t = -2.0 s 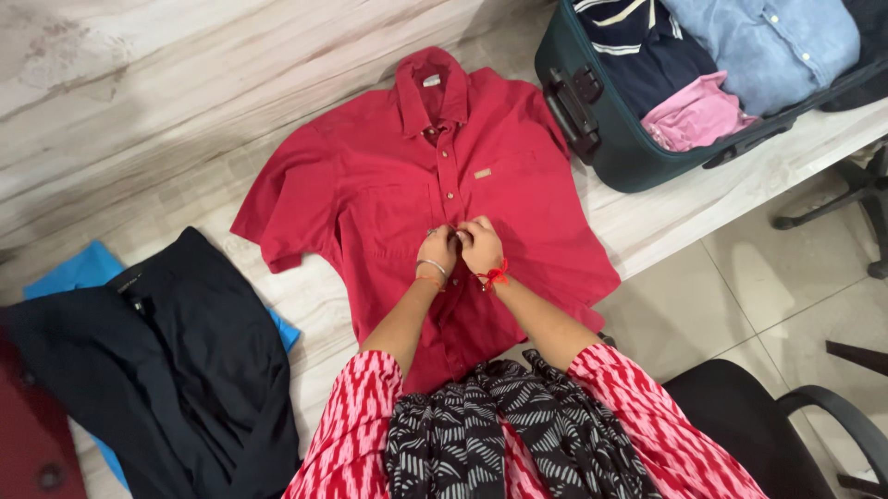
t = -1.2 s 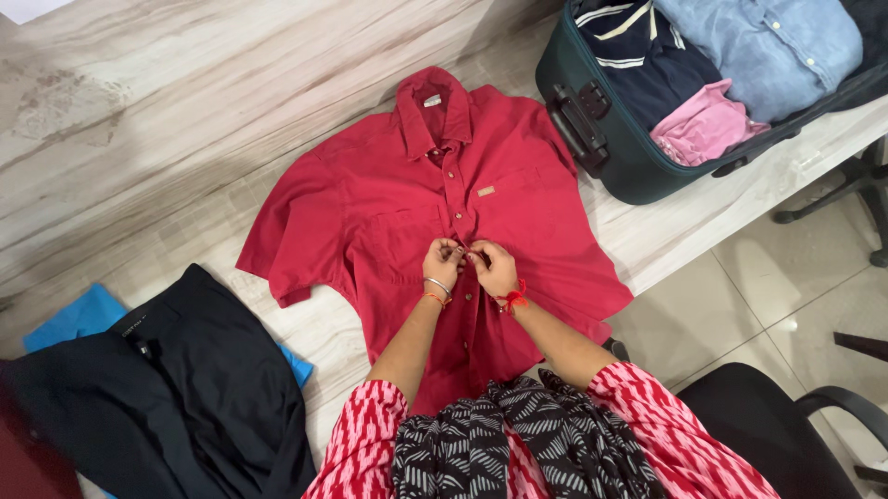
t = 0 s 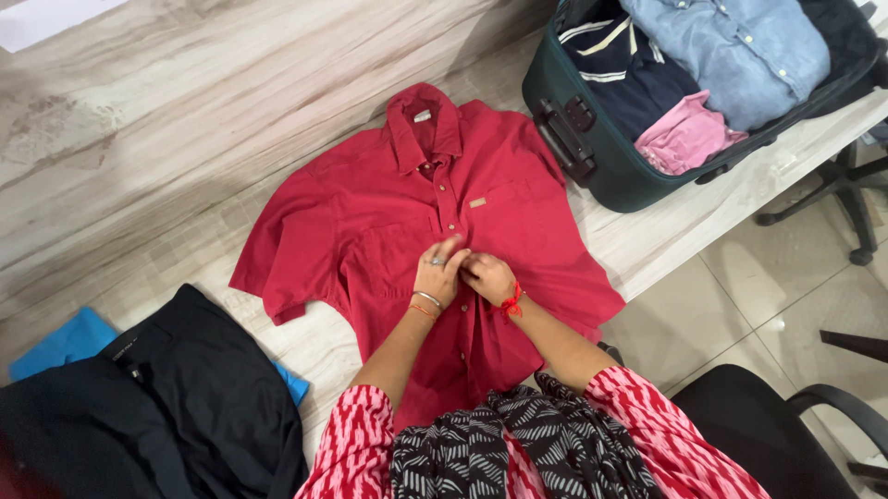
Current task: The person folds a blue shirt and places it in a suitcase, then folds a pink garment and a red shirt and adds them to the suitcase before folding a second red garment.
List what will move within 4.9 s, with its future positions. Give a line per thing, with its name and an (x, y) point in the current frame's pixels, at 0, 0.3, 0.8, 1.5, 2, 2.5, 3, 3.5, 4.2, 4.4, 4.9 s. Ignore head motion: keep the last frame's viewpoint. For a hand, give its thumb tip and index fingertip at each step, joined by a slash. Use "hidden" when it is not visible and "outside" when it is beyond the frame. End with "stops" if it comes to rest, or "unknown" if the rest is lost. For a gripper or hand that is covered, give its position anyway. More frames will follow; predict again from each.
red short-sleeved button-up shirt: (457, 251) (456, 250) (458, 254) (461, 258) (464, 263) (475, 266) (476, 272) (479, 269) stops
left hand: (451, 264)/(459, 247) (459, 258)/(460, 247) (463, 268)/(466, 255) (463, 289)/(469, 261) (462, 308)/(452, 283) (472, 337)/(476, 308) (476, 338)/(476, 313) (480, 318)/(476, 306) (485, 306)/(481, 301) (485, 304)/(484, 303) (484, 301)/(482, 290)
right hand: (466, 274)/(465, 263) (477, 260)/(468, 248) (470, 266)/(469, 260) (478, 297)/(469, 274) (511, 308)/(507, 288) (515, 304)/(517, 293) (495, 309)/(501, 304) (498, 308)/(500, 303) (496, 305)/(495, 296) (495, 304)/(493, 296) (490, 309)/(489, 296)

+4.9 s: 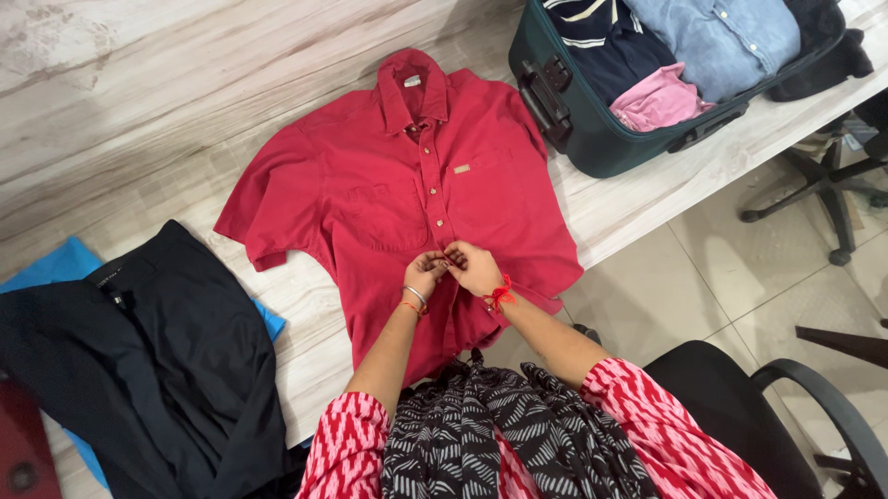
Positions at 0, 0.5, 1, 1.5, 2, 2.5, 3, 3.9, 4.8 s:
red short-sleeved button-up shirt: (440, 223) (439, 221) (439, 218) (434, 218) (429, 198) (428, 186) (427, 179) (431, 188) (431, 197)
left hand: (447, 261)/(445, 251) (442, 261)/(435, 248) (445, 256)/(459, 237) (444, 246)/(444, 235) (418, 237)/(422, 211) (418, 249)/(401, 204) (401, 209)/(382, 174) (443, 244)/(428, 216) (444, 248)/(431, 228)
right hand: (447, 265)/(448, 252) (451, 263)/(452, 243) (457, 264)/(462, 238) (455, 245)/(450, 233) (455, 215)/(461, 200) (461, 222)/(470, 182) (450, 181)/(452, 145) (461, 234)/(452, 214) (455, 235)/(453, 218)

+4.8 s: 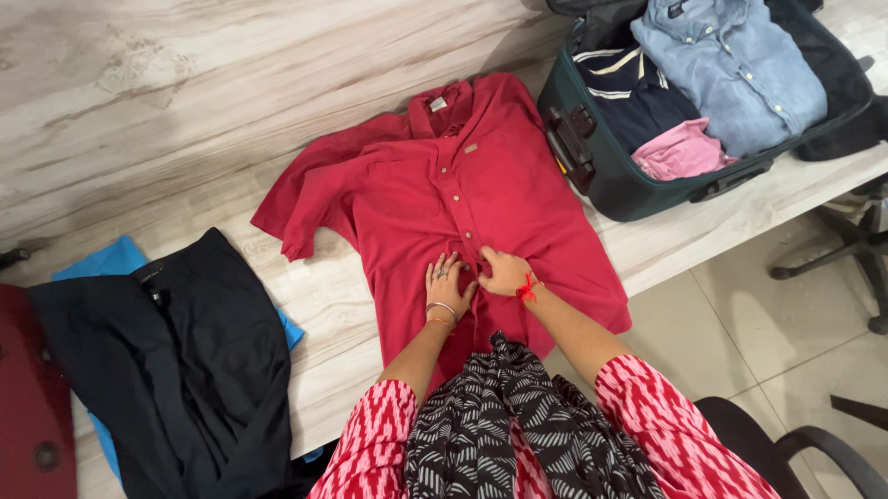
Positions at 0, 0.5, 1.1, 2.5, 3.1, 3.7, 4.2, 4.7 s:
left hand: (474, 285)/(463, 264) (472, 269)/(463, 259) (471, 261)/(461, 260) (472, 258)/(467, 258) (471, 255)/(468, 257) (472, 253)/(468, 255) (467, 254)/(461, 247) (464, 257)/(469, 248)
right hand: (486, 273)/(485, 256) (481, 265)/(486, 260) (479, 258)/(490, 250) (484, 254)/(487, 244) (476, 259)/(474, 254) stops

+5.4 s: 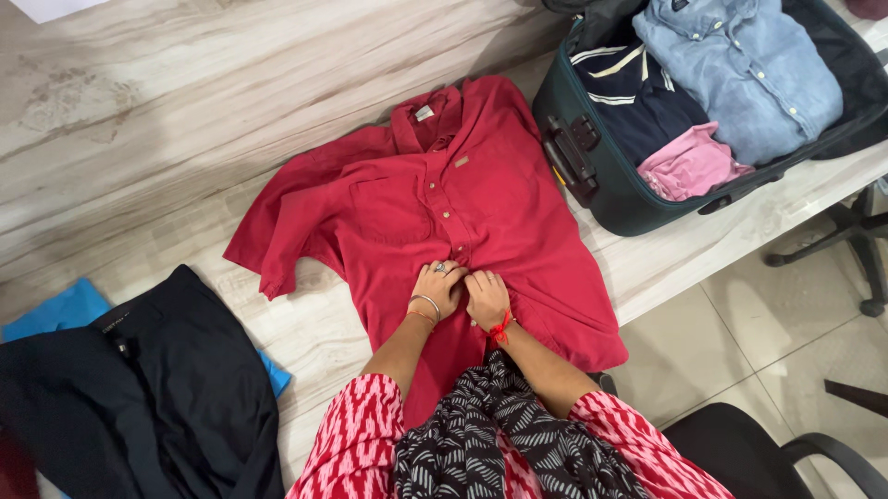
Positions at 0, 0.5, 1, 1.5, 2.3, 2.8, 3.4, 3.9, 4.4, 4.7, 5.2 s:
red short-sleeved button-up shirt: (458, 247) (459, 247) (460, 247) (462, 252) (454, 229) (445, 207) (440, 202) (443, 212) (447, 223) stops
left hand: (457, 287)/(466, 271) (459, 280)/(463, 275) (462, 282)/(466, 274) (462, 288)/(470, 275) (451, 296)/(423, 258) (434, 256)/(411, 218) (429, 240)/(400, 204) (458, 278)/(443, 246) (454, 277)/(448, 270) (453, 273)/(450, 268) (456, 281)/(451, 277)
right hand: (472, 290)/(467, 277) (471, 289)/(465, 279) (467, 306)/(468, 290) (512, 408)/(484, 379) (487, 287)/(491, 244) (475, 251)/(482, 211) (465, 237)/(478, 199) (474, 259)/(482, 239) (477, 274)/(482, 257) (483, 268)/(483, 255) (485, 275)/(479, 256)

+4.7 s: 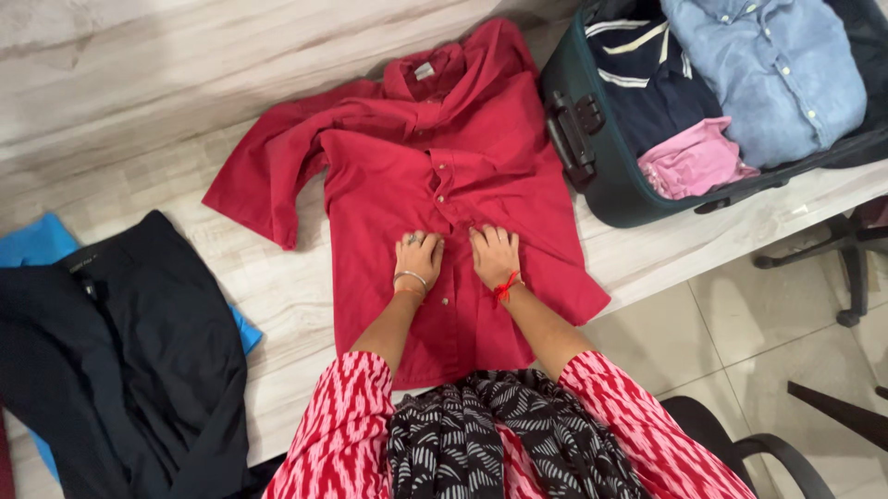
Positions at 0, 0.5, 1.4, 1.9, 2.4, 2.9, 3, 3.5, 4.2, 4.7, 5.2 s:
left hand: (441, 243)/(437, 238) (442, 252)/(438, 247) (444, 255)/(441, 241) (444, 252)/(441, 244) (439, 250)/(439, 241) (445, 250)/(437, 243) (444, 249)/(437, 243) (441, 250)/(437, 245) (435, 289)/(431, 235) (431, 236)/(435, 184) (445, 279)/(450, 257)
right hand: (472, 241)/(474, 228) (473, 249)/(470, 229) (461, 248)/(460, 241) (460, 247)/(459, 238) (454, 245)/(451, 240) (450, 256)/(449, 248) (449, 258)/(448, 249) (454, 258)/(453, 250) (481, 286)/(475, 262) (487, 226)/(489, 202) (494, 292)/(505, 276)

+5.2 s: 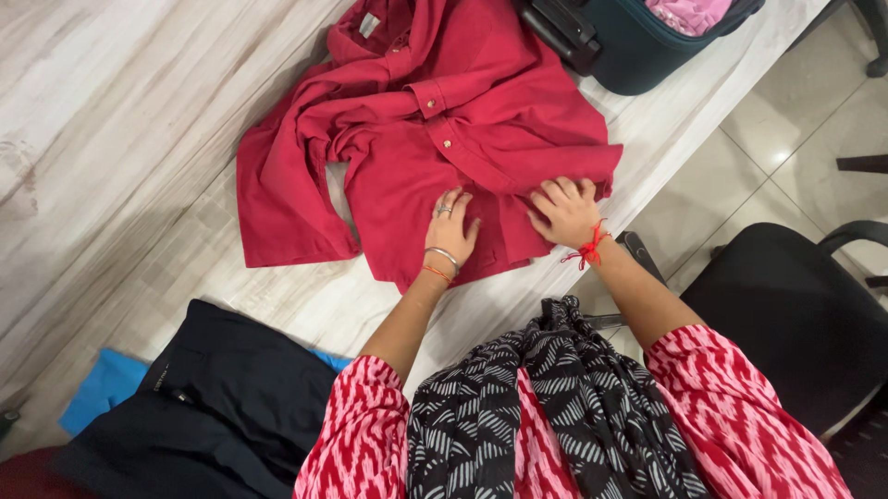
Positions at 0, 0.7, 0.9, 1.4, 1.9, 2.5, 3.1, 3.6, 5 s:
red short-sleeved button-up shirt: (438, 122) (440, 127) (442, 128) (446, 135) (443, 139) (441, 189) (430, 183) (432, 263) (446, 261)
left hand: (474, 219)/(469, 195) (489, 250)/(479, 208) (487, 251)/(476, 218) (480, 271)/(479, 267) (433, 215)/(415, 186) (454, 319)/(422, 321) (467, 190)/(438, 147) (479, 299)/(458, 259) (296, 168)/(283, 167)
right hand: (528, 210)/(533, 191) (551, 206)/(545, 203) (524, 266)/(515, 253) (530, 257)/(522, 254) (518, 168)/(521, 144) (558, 279)/(554, 259) (494, 172)/(497, 125) (537, 281)/(522, 247) (601, 136)/(602, 131)

